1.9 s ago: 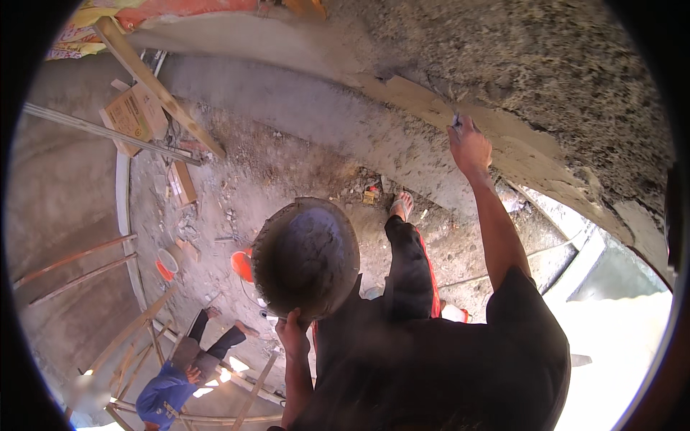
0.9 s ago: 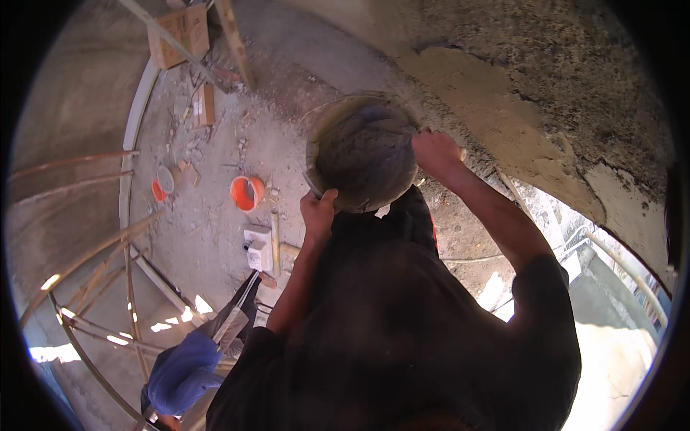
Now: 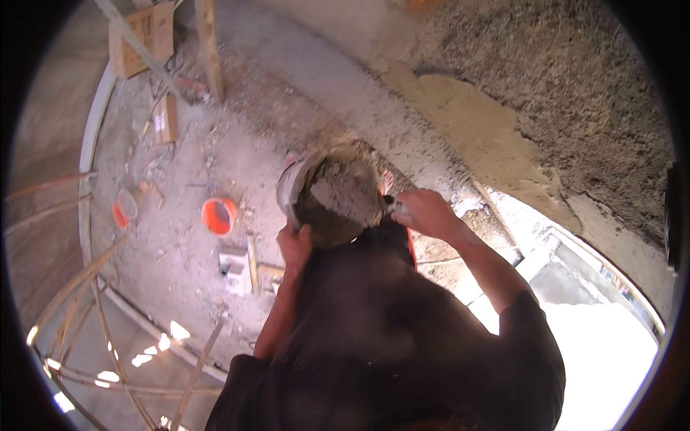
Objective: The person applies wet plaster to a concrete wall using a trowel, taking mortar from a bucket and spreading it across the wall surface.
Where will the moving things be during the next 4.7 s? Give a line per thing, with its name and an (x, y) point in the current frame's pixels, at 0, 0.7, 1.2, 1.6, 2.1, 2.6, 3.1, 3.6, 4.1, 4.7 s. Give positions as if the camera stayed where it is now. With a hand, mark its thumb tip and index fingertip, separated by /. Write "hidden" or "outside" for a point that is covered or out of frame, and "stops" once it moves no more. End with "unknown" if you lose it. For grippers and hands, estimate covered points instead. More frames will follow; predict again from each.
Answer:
mortar bucket: (332, 197) (282, 172) (288, 198) (307, 187) (320, 186) (342, 195) (370, 203) (351, 196) (316, 186) (302, 198)
steel trowel: (354, 200) (442, 118) (423, 74) (442, 65) (444, 93) (495, 101) (375, 201) (365, 210) (458, 84) (443, 73)
left hand: (306, 226)/(301, 224) (267, 219)/(270, 219) (284, 246)/(282, 240) (291, 231)/(291, 227) (299, 228)/(300, 223) (318, 233)/(317, 231) (344, 238)/(342, 237) (327, 231)/(325, 230) (301, 227)/(302, 226) (295, 242)/(294, 240)
right hand: (399, 208)/(402, 198) (457, 147)/(462, 144) (432, 102)/(437, 97) (444, 95)/(453, 90) (448, 117)/(450, 113) (490, 134)/(492, 131) (400, 213)/(403, 205) (397, 221)/(402, 214) (485, 100)/(483, 107) (446, 104)/(456, 92)

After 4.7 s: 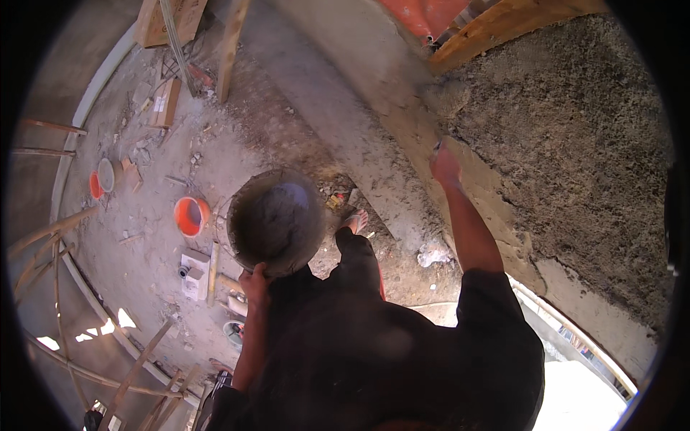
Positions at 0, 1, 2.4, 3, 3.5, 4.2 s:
mortar bucket: (276, 222) (287, 230) (346, 233) (329, 222) (323, 223) (335, 231)
steel trowel: (434, 124) (433, 120) (349, 248) (374, 247) (516, 156) (481, 139)
left hand: (263, 264)/(262, 261) (272, 270)/(273, 270) (324, 268)/(320, 262) (307, 258)/(307, 261) (301, 260)/(300, 256) (314, 267)/(313, 269)
right hand: (431, 154)/(443, 143) (426, 144)/(433, 141) (373, 263)/(379, 255) (420, 260)/(422, 257) (513, 207)/(516, 199) (486, 152)/(492, 142)

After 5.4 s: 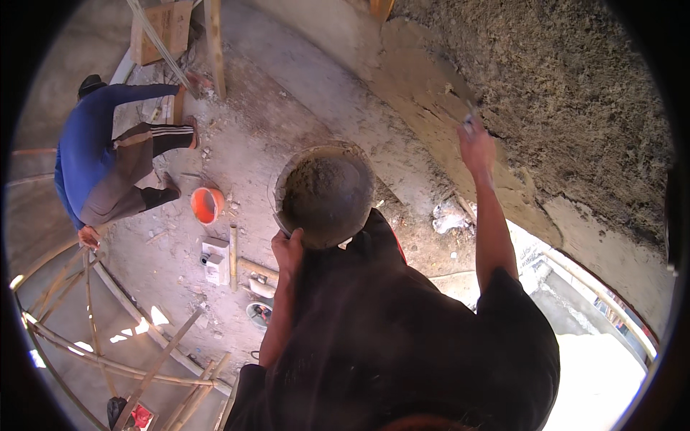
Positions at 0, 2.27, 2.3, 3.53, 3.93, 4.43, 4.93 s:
mortar bucket: (325, 196) (322, 180) (321, 180) (323, 211) (307, 225) (309, 212) (329, 209)
steel trowel: (460, 95) (417, 107) (417, 103) (330, 209) (331, 229) (319, 224) (501, 173)
left hand: (298, 229)/(299, 229) (293, 216)/(294, 212) (292, 217)/(293, 214) (294, 237)/(293, 235) (285, 257)/(284, 257) (287, 247)/(289, 243) (311, 246)/(313, 243)
right hand: (458, 128)/(466, 119) (428, 141)/(438, 137) (425, 135)/(434, 132) (346, 221)/(347, 217) (337, 248)/(344, 238) (345, 243)/(352, 235) (487, 200)/(487, 206)

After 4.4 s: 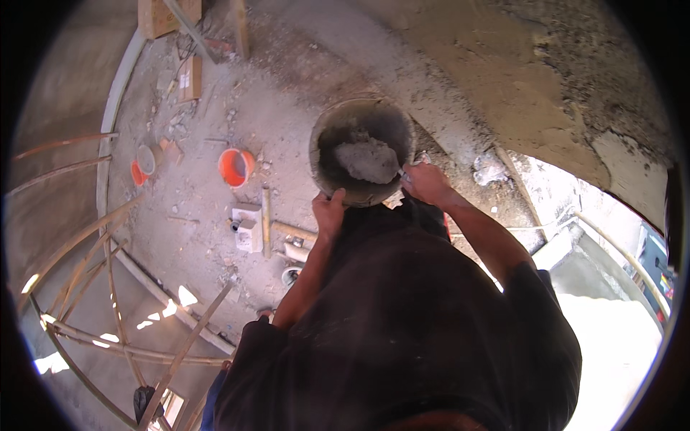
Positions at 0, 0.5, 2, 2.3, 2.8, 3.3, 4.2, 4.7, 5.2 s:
mortar bucket: (362, 151) (382, 147) (395, 136) (387, 141) (367, 127) (359, 114) (405, 153) (404, 165) (426, 157)
steel trowel: (373, 163) (556, 101) (594, 184) (417, 121) (391, 130) (361, 129) (610, 149) (556, 117) (602, 178)
left hand: (340, 190)/(341, 187) (366, 188)/(367, 186) (365, 170)/(361, 162) (352, 162)/(351, 158) (335, 148)/(334, 141) (325, 143)/(328, 143) (382, 193)/(376, 182) (383, 204)/(373, 193) (400, 190)/(392, 177)
right hand: (403, 182)/(409, 173) (549, 126)/(547, 134) (583, 190)/(584, 189) (427, 153)/(425, 147) (396, 160)/(399, 157) (386, 153)/(394, 151) (617, 193)/(613, 188) (553, 150)/(559, 146) (594, 206)/(595, 208)

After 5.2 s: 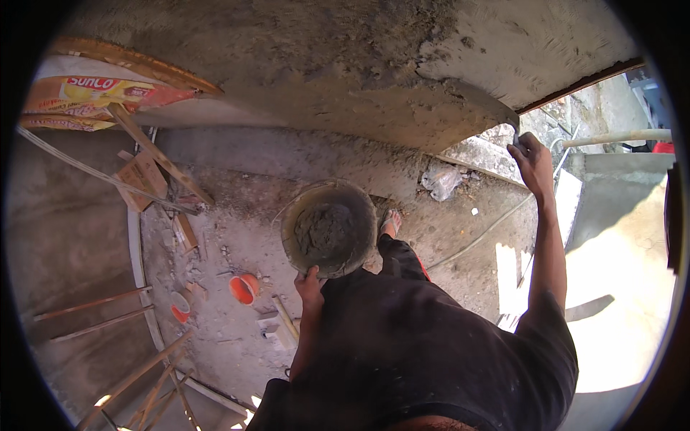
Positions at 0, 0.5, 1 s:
mortar bucket: (329, 228) (328, 229) (303, 230)
steel trowel: (499, 109) (405, 85) (331, 221)
left hand: (316, 267)/(311, 258) (309, 266)/(306, 259) (275, 231)/(275, 214)
right hand: (512, 148)/(519, 146) (423, 109)/(429, 101) (363, 231)/(366, 226)

